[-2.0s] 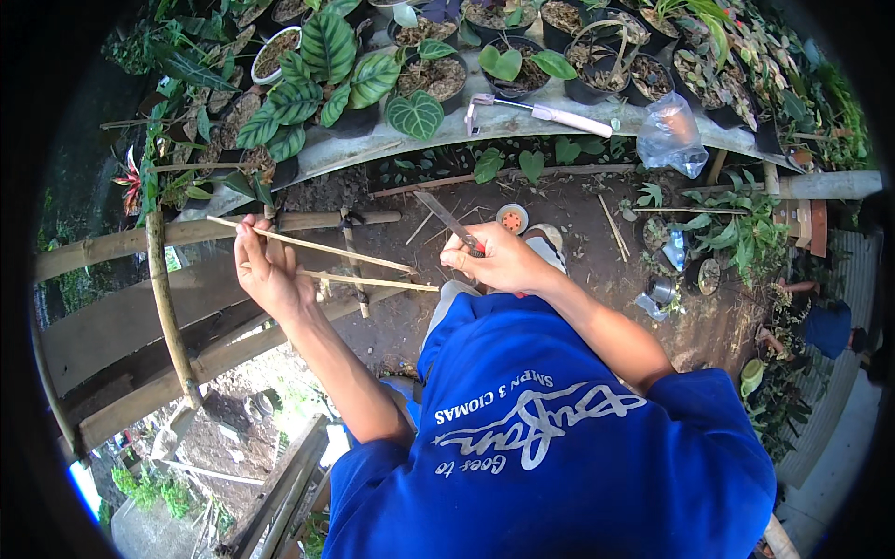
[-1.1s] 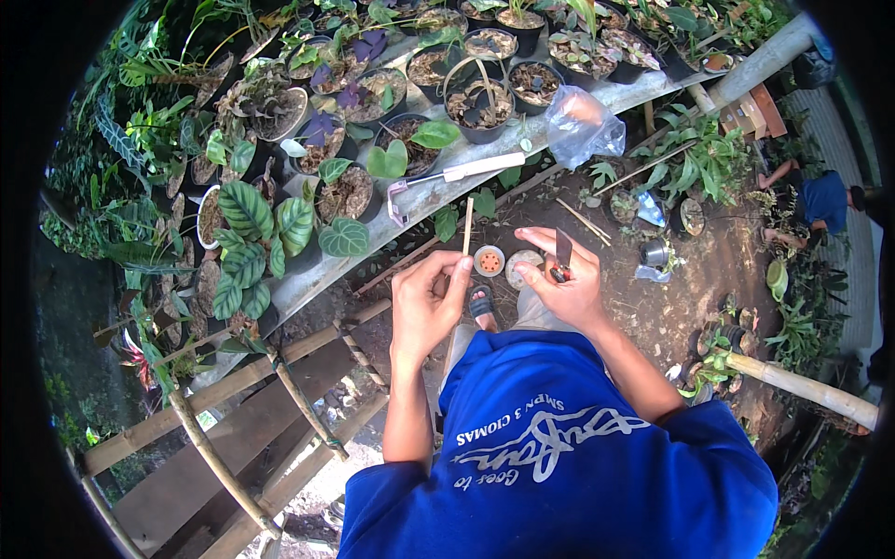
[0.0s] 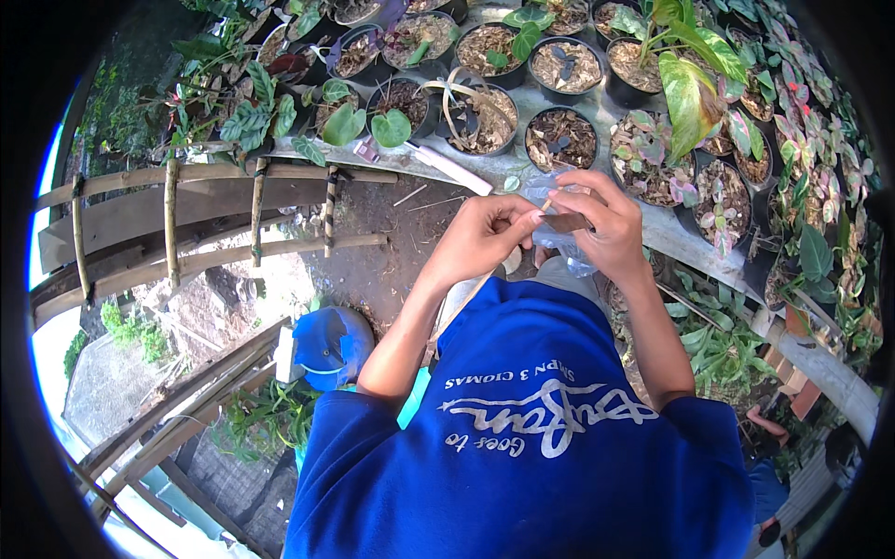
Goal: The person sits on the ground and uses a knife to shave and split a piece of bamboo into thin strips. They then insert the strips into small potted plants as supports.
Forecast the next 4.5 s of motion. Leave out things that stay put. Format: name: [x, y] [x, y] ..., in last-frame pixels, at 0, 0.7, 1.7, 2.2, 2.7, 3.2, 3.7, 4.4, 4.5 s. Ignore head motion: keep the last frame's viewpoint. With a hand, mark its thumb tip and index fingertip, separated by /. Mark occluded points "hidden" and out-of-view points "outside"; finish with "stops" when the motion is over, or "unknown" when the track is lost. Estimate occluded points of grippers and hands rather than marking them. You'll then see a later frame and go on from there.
knife with red handle: [573, 222] [590, 123] [574, 88] [588, 110] [592, 98] [592, 99] [593, 99] [592, 110] [589, 111]
thin bamboo strip: [540, 212] hidden hidden [584, 152] [595, 140] [585, 143] [567, 133] [563, 147] [558, 145]
thin bamboo strip: [464, 303] [464, 309] [468, 290] [470, 278] hidden hidden hidden hidden hidden
left hand: [535, 216]/[537, 222] [528, 196]/[549, 208] [557, 125]/[549, 148] [579, 178]/[572, 184] [582, 176]/[576, 176] [566, 175]/[565, 173] [548, 174]/[546, 172] [534, 187]/[535, 186] [529, 183]/[529, 184]
right hand: [559, 209]/[558, 191] [570, 122]/[571, 113] [571, 105]/[571, 94] [572, 113]/[574, 103] [578, 106]/[583, 99] [584, 106]/[587, 99] [582, 106]/[590, 97] [578, 115]/[585, 110] [579, 117]/[585, 111]

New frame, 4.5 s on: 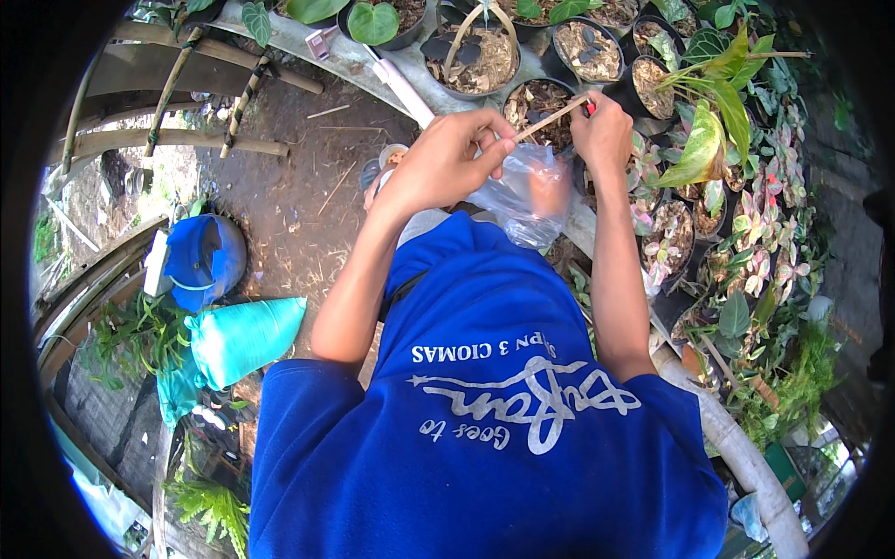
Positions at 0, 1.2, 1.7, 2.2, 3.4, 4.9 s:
knife with red handle: [587, 102] [563, 112] [542, 117] [542, 121] [523, 107] [595, 96]
thin bamboo strip: [548, 120] [538, 122] [527, 124] [525, 129] [521, 124] [554, 120]
left hand: [511, 147]/[508, 147] [527, 131]/[502, 111] [511, 135]/[495, 125] [510, 138]/[497, 123] [521, 133]/[514, 124] [520, 131]/[520, 124]
right hand: [575, 103]/[582, 99] [545, 126]/[566, 109] [529, 129]/[550, 106] [537, 135]/[554, 121] [528, 128]/[542, 114] [584, 107]/[593, 113]

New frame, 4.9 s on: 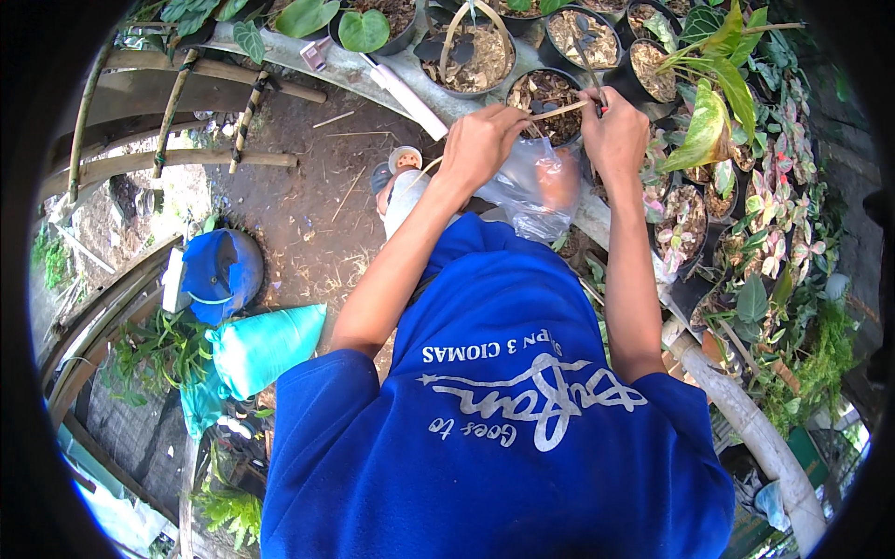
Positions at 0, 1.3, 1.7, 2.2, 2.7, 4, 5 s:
knife with red handle: [594, 84] [543, 114] [569, 115] [561, 109] [583, 99] [579, 76] [625, 104]
thin bamboo strip: [555, 112] [532, 118] [535, 112] [537, 107] [549, 104] stops
left hand: [522, 126]/[522, 119] [521, 137]/[505, 100] [525, 133]/[509, 93] [526, 132]/[511, 92] [525, 132]/[507, 91] [528, 133]/[520, 112] [533, 120]/[524, 100]
right hand: [585, 96]/[594, 101] [544, 124]/[542, 109] [555, 117]/[552, 103] [549, 110]/[548, 89] [578, 103]/[580, 89] [587, 96]/[589, 85] [600, 111]/[607, 90]

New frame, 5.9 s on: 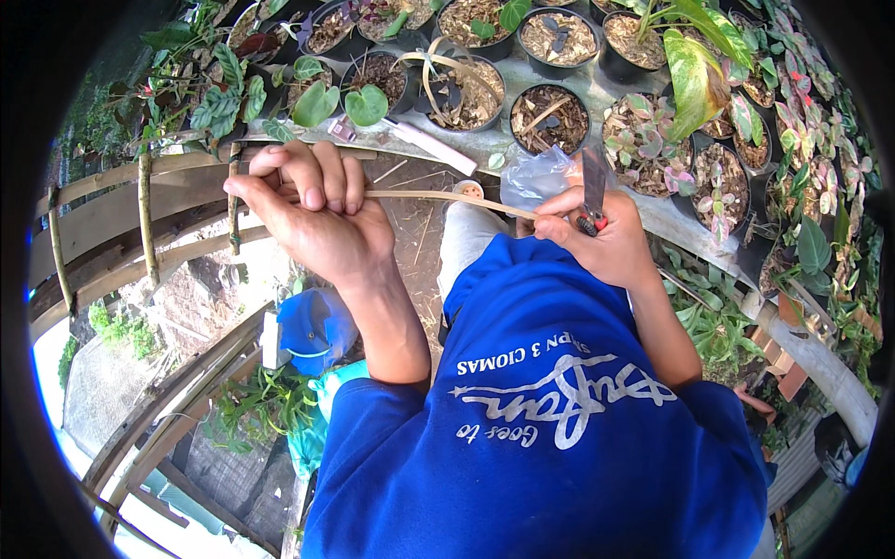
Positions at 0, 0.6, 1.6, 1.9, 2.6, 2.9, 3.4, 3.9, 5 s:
knife with red handle: [593, 200] [490, 198] [235, 286] [250, 321] [242, 316] [231, 247] [247, 269] [267, 244] [267, 305]
thin bamboo strip: [413, 194] [401, 214] [252, 316] [244, 331] [254, 331] [257, 331] [260, 316] [266, 277] [230, 264]
left hand: [222, 198]/[273, 150] [397, 231]/[402, 219] [259, 335]/[268, 338] [250, 344]/[259, 355] [258, 344]/[268, 363] [258, 343]/[269, 361] [268, 330]/[279, 332] [265, 315]/[273, 311] [234, 279]/[252, 292]
right hand: [540, 227]/[539, 222] [482, 187]/[468, 162] [237, 308]/[254, 296] [249, 327]/[240, 296] [244, 321]/[237, 296] [235, 261]/[241, 240] [239, 285]/[247, 277] [251, 262]/[260, 254] [264, 314]/[265, 282]

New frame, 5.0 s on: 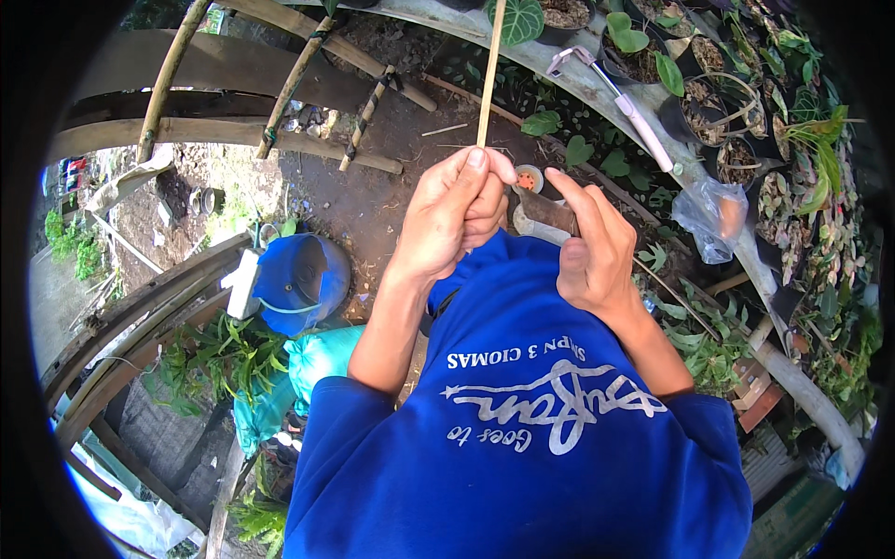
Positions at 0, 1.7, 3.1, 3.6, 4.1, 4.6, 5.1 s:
knife with red handle: [554, 217] [493, 113] [530, 193] [531, 176] [528, 187] [519, 193] [500, 224]
thin bamboo strip: [484, 119] [462, 216] [486, 272] [491, 239] [510, 219] [524, 204] [537, 207]
left hand: [477, 148]/[504, 184] [442, 245]/[430, 285] [454, 298]/[445, 341] [455, 276]/[442, 317] [467, 256]/[449, 297] [480, 240]/[461, 283] [491, 244]/[473, 286]
right hand: [546, 229]/[556, 180] [501, 123]/[520, 112] [553, 173]/[504, 213] [546, 162]/[493, 203] [549, 177]/[499, 215] [545, 182]/[502, 222] [526, 217]/[485, 237]

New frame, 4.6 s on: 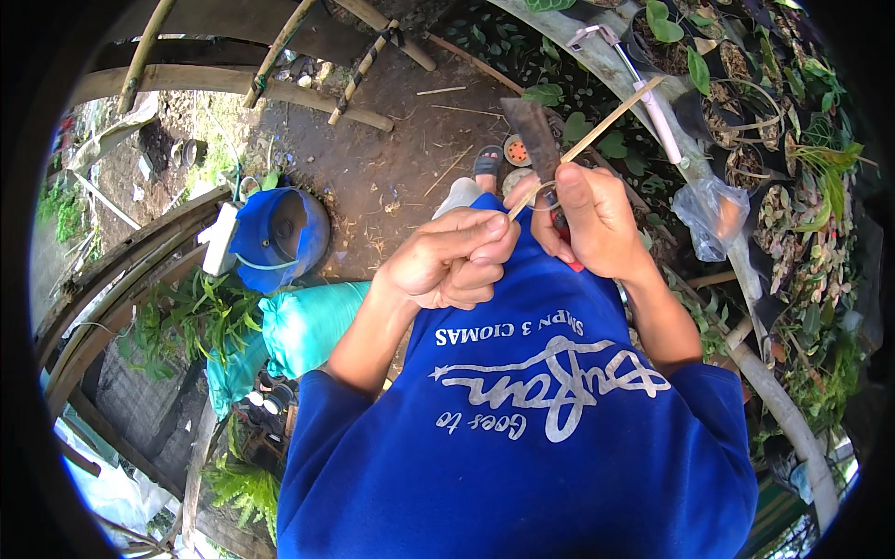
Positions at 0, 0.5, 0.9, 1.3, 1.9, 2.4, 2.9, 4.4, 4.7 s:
knife with red handle: [544, 165] [520, 197] [627, 153] [559, 175] [588, 158] [499, 143] hidden hidden [764, 257]
thin bamboo strip: [548, 177] [562, 183] [522, 128] [406, 83] [389, 113] [420, 169] [384, 198] [779, 194] [774, 196]
left hand: [495, 211]/[468, 256] [506, 216]/[481, 260] [497, 189]/[504, 234] [465, 153]/[507, 134] [406, 112]/[412, 102] [466, 153]/[460, 137] [399, 172]/[399, 160] [781, 187]/[801, 181] [777, 178]/[790, 171]
right hand: [579, 158]/[518, 193] [553, 192]/[498, 208] [595, 159]/[556, 142] [507, 201]/[506, 182] [559, 162]/[562, 136] [506, 171]/[509, 154] [526, 143]/[530, 145] [752, 264]/[763, 260] [759, 254]/[771, 245]

